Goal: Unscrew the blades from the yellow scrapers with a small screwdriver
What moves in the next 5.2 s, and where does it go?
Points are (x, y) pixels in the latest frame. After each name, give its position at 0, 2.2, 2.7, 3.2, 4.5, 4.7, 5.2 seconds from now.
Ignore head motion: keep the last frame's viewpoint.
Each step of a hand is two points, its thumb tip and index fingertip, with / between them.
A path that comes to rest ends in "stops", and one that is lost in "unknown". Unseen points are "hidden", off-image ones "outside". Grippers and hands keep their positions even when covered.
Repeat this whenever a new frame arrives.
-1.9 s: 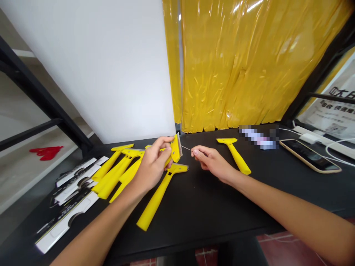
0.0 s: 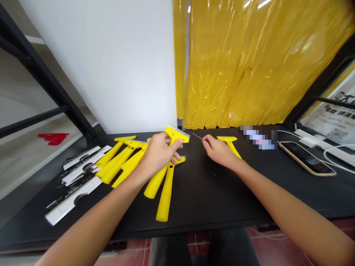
yellow scraper: (165, 161) (174, 166) stops
yellow scraper: (234, 149) (234, 149) (234, 149) (234, 149) (220, 149) (195, 157) (172, 156)
small red-handled screwdriver: (204, 140) (205, 147) (205, 147) (205, 147) (217, 136) (197, 149) (201, 132)

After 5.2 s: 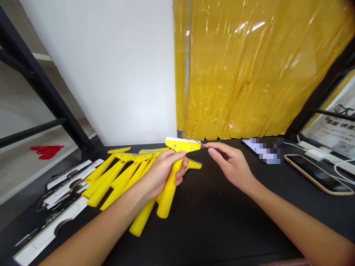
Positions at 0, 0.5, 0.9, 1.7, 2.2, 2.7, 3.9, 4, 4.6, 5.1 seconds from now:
yellow scraper: (174, 175) (162, 180) (162, 180) (162, 182) (160, 183) (176, 204) (206, 216) (202, 212) (195, 194) (189, 179)
small red-handled screwdriver: (203, 145) (209, 161) (209, 159) (208, 158) (203, 161) (216, 159) (231, 170) (228, 168) (221, 156) (210, 154)
left hand: (188, 150)/(184, 163) (185, 157)/(177, 173) (184, 157)/(177, 174) (184, 159)/(177, 173) (185, 160)/(175, 174) (199, 173)/(195, 186) (214, 178)/(219, 193) (212, 176)/(216, 191) (208, 169)/(210, 177) (198, 161)/(200, 160)
right hand: (211, 151)/(205, 147) (209, 162)/(211, 166) (209, 160)/(211, 164) (208, 152)/(209, 156) (204, 165)/(203, 159) (213, 158)/(216, 153) (228, 157)/(226, 163) (226, 158)/(223, 162) (226, 149)/(226, 150) (216, 151)/(215, 153)

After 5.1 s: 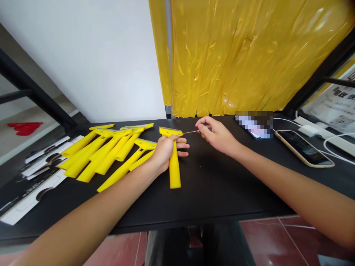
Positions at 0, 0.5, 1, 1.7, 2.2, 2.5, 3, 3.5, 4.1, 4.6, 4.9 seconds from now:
yellow scraper: (174, 155) (176, 154) (173, 167) (172, 164) (171, 164) (171, 164) (172, 165) (173, 163) stops
small red-handled screwdriver: (197, 132) (205, 127) (209, 136) (209, 139) (208, 136) (209, 137) (207, 138) (207, 136) (206, 136) (209, 136) (206, 136)
left hand: (179, 136)/(182, 136) (186, 137)/(186, 136) (194, 146)/(194, 158) (192, 146)/(192, 158) (191, 146)/(191, 160) (192, 146)/(192, 160) (192, 146)/(193, 156) (192, 146)/(193, 155) (191, 146)/(191, 152) (192, 146)/(193, 158) (192, 145)/(194, 159)
right hand: (198, 126)/(197, 128) (203, 121)/(206, 122) (208, 127)/(204, 122) (206, 135)/(199, 126) (207, 134)/(199, 122) (206, 132)/(201, 128) (206, 132)/(199, 125) (205, 132)/(200, 125) (206, 134)/(200, 124) (207, 127)/(203, 127) (204, 132)/(199, 125)

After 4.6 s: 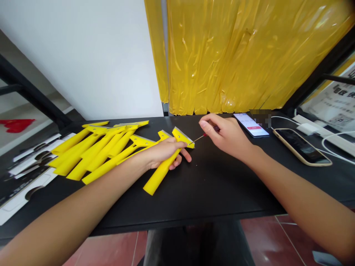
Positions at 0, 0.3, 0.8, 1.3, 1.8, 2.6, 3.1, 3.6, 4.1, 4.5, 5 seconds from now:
yellow scraper: (168, 161) (168, 161) (168, 161) (169, 162) (167, 160) (165, 159) (165, 160) (170, 149) (167, 156) (166, 157) (166, 159)
small red-handled screwdriver: (205, 134) (202, 134) (204, 136) (204, 134) (204, 138) (203, 137) (204, 142) (202, 134) (205, 138) (207, 130) (196, 136)
left hand: (189, 144)/(189, 156) (188, 143)/(190, 158) (188, 144)/(189, 157) (189, 143)/(186, 148) (183, 138)/(184, 153) (185, 135)/(183, 153) (187, 140)/(185, 152) (178, 124)/(184, 123) (180, 137)/(184, 140) (184, 143)/(178, 148) (188, 141)/(182, 149)
right hand: (203, 125)/(199, 124) (200, 130)/(195, 123) (202, 129)/(198, 124) (201, 127)/(197, 126) (200, 134)/(214, 144) (204, 132)/(206, 140) (203, 138)/(205, 146) (198, 138)/(202, 140) (203, 143)/(210, 143) (207, 132)/(213, 135) (191, 139)/(190, 136)

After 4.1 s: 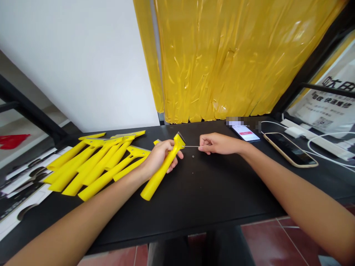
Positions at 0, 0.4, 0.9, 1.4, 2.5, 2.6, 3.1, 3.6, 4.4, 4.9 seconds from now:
yellow scraper: (165, 166) (163, 167) (164, 169) (160, 165) (169, 157) (168, 155) (163, 170) (159, 167) stops
small red-handled screwdriver: (200, 146) (202, 139) (192, 145) (195, 140) (195, 144) (196, 142) (191, 152) (192, 150) (193, 141) (193, 142)
left hand: (176, 147)/(180, 150) (181, 152)/(175, 157) (184, 151)/(178, 159) (179, 147)/(173, 154) (178, 156)/(176, 162) (179, 155)/(172, 162) (184, 152)/(175, 162) (180, 150)/(173, 159) (178, 146)/(175, 147) (177, 145)/(175, 147)
right hand: (198, 151)/(205, 150) (202, 141)/(208, 143) (187, 148)/(186, 146) (195, 140)/(197, 143) (195, 144)/(197, 146) (194, 147)/(197, 145) (187, 150)/(184, 150) (196, 153)/(195, 152) (197, 143)/(192, 145) (197, 142)/(191, 145)

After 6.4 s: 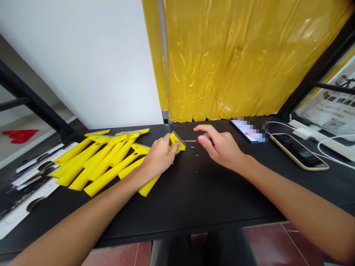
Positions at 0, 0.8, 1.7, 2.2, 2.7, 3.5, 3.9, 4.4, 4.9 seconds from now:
yellow scraper: (161, 166) (160, 166) (161, 166) (161, 166) (161, 168) (160, 167) (160, 167) (160, 167) (157, 160)
left hand: (180, 143)/(175, 147) (180, 144)/(175, 148) (180, 144)/(176, 145) (179, 144)/(176, 145) (180, 144)/(177, 144) (178, 143)/(176, 144) (178, 143)/(175, 144) (178, 144)/(175, 144) (173, 138)/(172, 136)
right hand: (199, 139)/(195, 130) (200, 136)/(194, 129) (199, 135)/(195, 134) (200, 133)/(195, 136) (200, 136)/(195, 128) (199, 137)/(194, 123) (200, 138)/(193, 127) (202, 133)/(196, 127) (197, 136)/(196, 147)

